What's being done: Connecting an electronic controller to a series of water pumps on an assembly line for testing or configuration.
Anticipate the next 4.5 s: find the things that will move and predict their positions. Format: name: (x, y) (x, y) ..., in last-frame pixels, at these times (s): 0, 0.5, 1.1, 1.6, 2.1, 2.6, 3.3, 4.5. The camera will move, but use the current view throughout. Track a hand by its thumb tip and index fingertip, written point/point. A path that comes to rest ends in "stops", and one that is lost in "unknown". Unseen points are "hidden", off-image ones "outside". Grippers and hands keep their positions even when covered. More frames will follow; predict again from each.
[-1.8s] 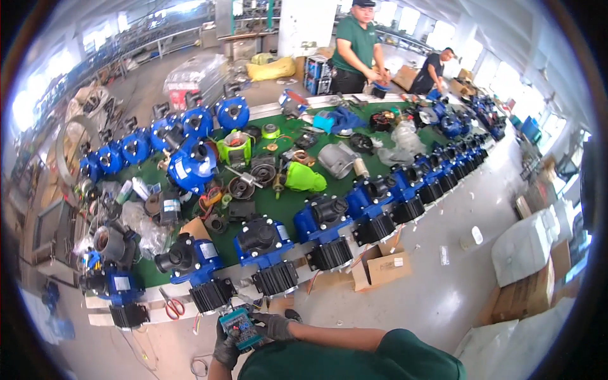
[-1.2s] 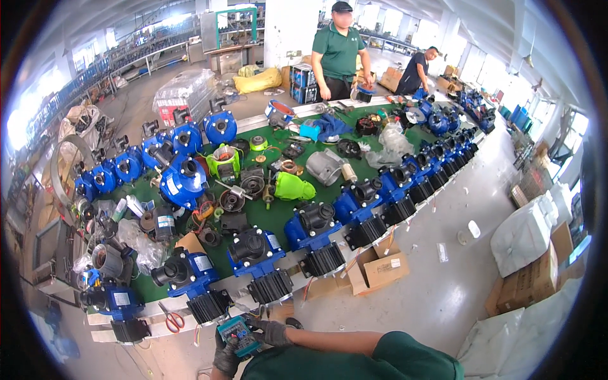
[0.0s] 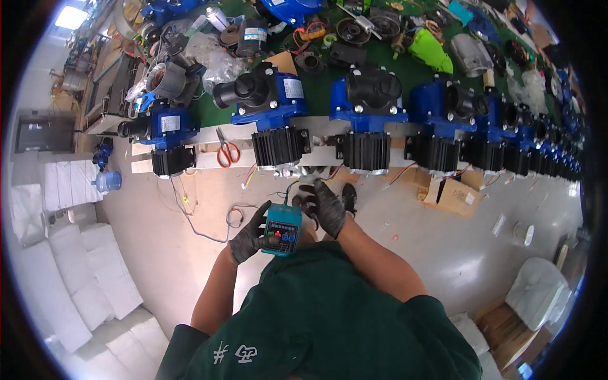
teal electronic controller box: (281, 230) (272, 234) (280, 232) (312, 229) (321, 219) (315, 224) (314, 236) (324, 235)
left hand: (279, 240)/(271, 202) (264, 244)/(274, 208) (274, 240)/(290, 204) (314, 230)/(316, 192) (326, 196)/(320, 178) (309, 177)/(332, 184) (323, 188)/(323, 186) (326, 200)/(324, 193)
right hand: (317, 181)/(305, 184) (314, 183)/(309, 185) (327, 183)/(317, 184) (330, 188)/(322, 190) (325, 186)/(322, 182) (335, 181)/(326, 186) (324, 189)/(324, 183) (320, 196)/(323, 188)

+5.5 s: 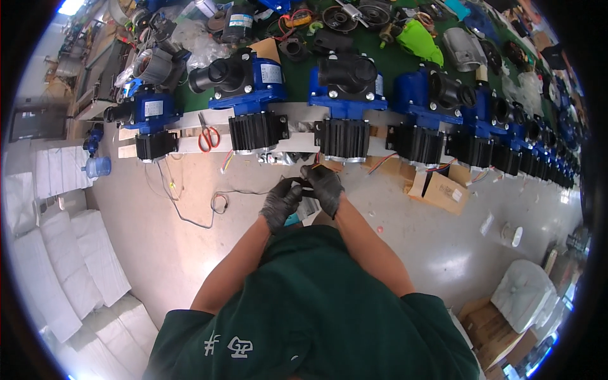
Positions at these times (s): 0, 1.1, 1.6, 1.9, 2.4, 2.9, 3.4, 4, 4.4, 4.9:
teal electronic controller box: (295, 218) (327, 220) (322, 194) (321, 201) (343, 216) (344, 218) (348, 215) (349, 216) (332, 204) (332, 199)
left hand: (302, 187)/(304, 182) (347, 199)/(347, 190) (365, 191)/(364, 180) (361, 191)/(355, 183) (362, 181)/(359, 192) (358, 178)/(359, 187) (357, 187)/(362, 180) (353, 189)/(356, 179) (362, 187)/(364, 181) (364, 178)/(363, 179)
right hand: (302, 178)/(302, 173) (374, 177)/(367, 175) (369, 191)/(368, 178) (366, 194)/(365, 181) (367, 177)/(361, 178) (368, 180)/(362, 176) (372, 184)/(364, 175) (366, 177)/(362, 180) (369, 179)/(366, 179) (372, 174)/(366, 176)

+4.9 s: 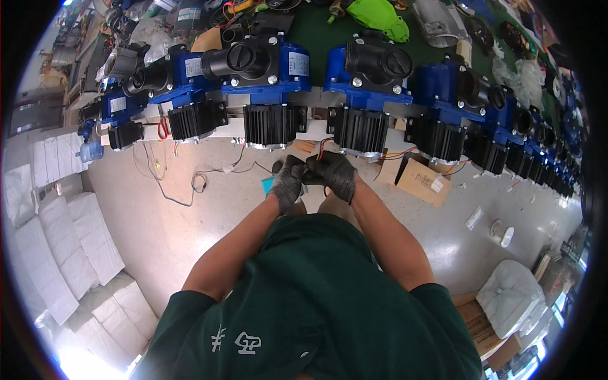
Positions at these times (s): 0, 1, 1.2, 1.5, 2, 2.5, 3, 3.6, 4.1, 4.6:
teal electronic controller box: (269, 185) (270, 183) (291, 200) (298, 202) (302, 205) (306, 196) (307, 192) stops
pump wire lead with connector: (321, 147) (319, 147) (314, 149) (313, 145) (310, 139) stops
left hand: (304, 165)/(305, 165) (302, 172)/(305, 164) (299, 165)/(303, 159) (300, 156)/(304, 158) (296, 160)/(301, 151) (291, 211)/(298, 164) (292, 208)/(297, 159) (292, 210)/(296, 160) (294, 208)/(297, 161) (300, 211)/(299, 161)
right hand: (309, 161)/(306, 163) (311, 158)/(306, 160) (316, 178)/(314, 170) (309, 193)/(310, 174) (320, 182)/(313, 188) (332, 162)/(309, 179) (332, 158)/(304, 173) (332, 155)/(305, 171) (334, 166)/(321, 174) (339, 69)/(338, 63)

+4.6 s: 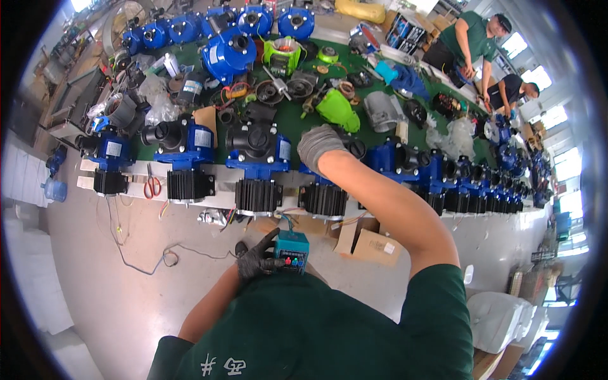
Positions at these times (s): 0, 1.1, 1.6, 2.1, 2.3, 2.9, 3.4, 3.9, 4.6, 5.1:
right hand: (315, 154)/(314, 150) (303, 174)/(299, 168) (286, 231)/(289, 225) (322, 211)/(346, 188) (316, 208)/(345, 183) (313, 207)/(336, 183) (315, 207)/(339, 184) unknown

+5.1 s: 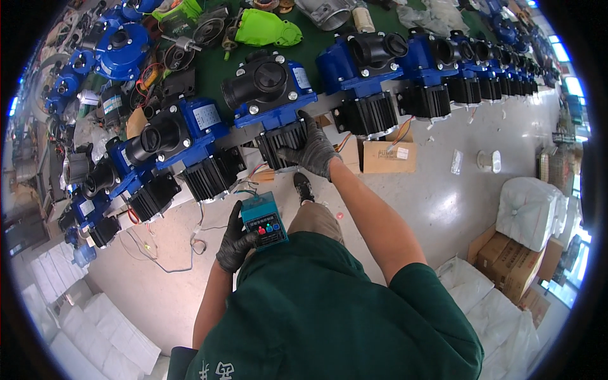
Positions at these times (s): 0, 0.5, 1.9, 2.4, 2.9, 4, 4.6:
teal electronic controller box: (263, 220) (263, 221) (266, 238) (273, 237) (279, 236) (278, 233) (277, 225)
left hand: (258, 237)/(244, 201) (257, 236)/(243, 200) (244, 233)/(254, 216) (235, 206)/(258, 205) (254, 208)/(261, 204) (251, 202)/(262, 201) (245, 212)/(263, 204)

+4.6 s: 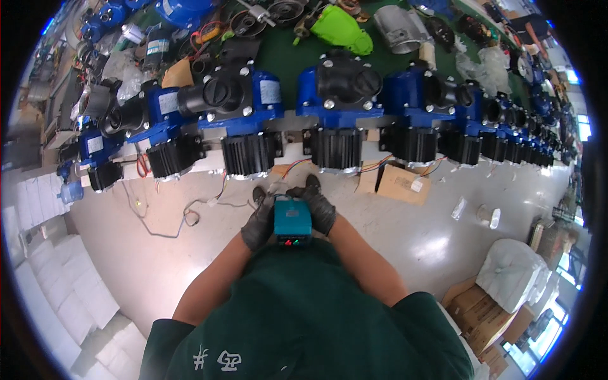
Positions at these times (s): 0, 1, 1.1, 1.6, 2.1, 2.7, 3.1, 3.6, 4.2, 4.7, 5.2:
teal electronic controller box: (293, 222) (283, 222) (283, 222) (282, 222) (280, 219) (279, 218) (279, 218) (280, 221) (277, 224) (282, 228) (291, 219)
blue and black water pump: (338, 109) (338, 109) (338, 109) (333, 104) (333, 99) (333, 99) (333, 100) (333, 101) (333, 104) (330, 95) (331, 103)
left hand: (270, 202)/(284, 198) (270, 219)/(285, 204) (269, 218)/(281, 204) (268, 215)/(281, 200) (265, 213)/(276, 193) (263, 211)/(275, 193) (262, 210)/(275, 194) (261, 211)/(274, 196) (256, 215)/(272, 201) (264, 217)/(287, 206) (269, 207)/(295, 198)
right hand: (292, 193)/(285, 190) (336, 146)/(339, 126) (333, 107)/(341, 72) (334, 82)/(340, 55) (327, 73)/(334, 49) (325, 73)/(330, 46) (328, 78)/(334, 51) (329, 79)/(334, 52) (334, 84)/(338, 58) (342, 82)/(336, 45) (319, 90)/(310, 59)

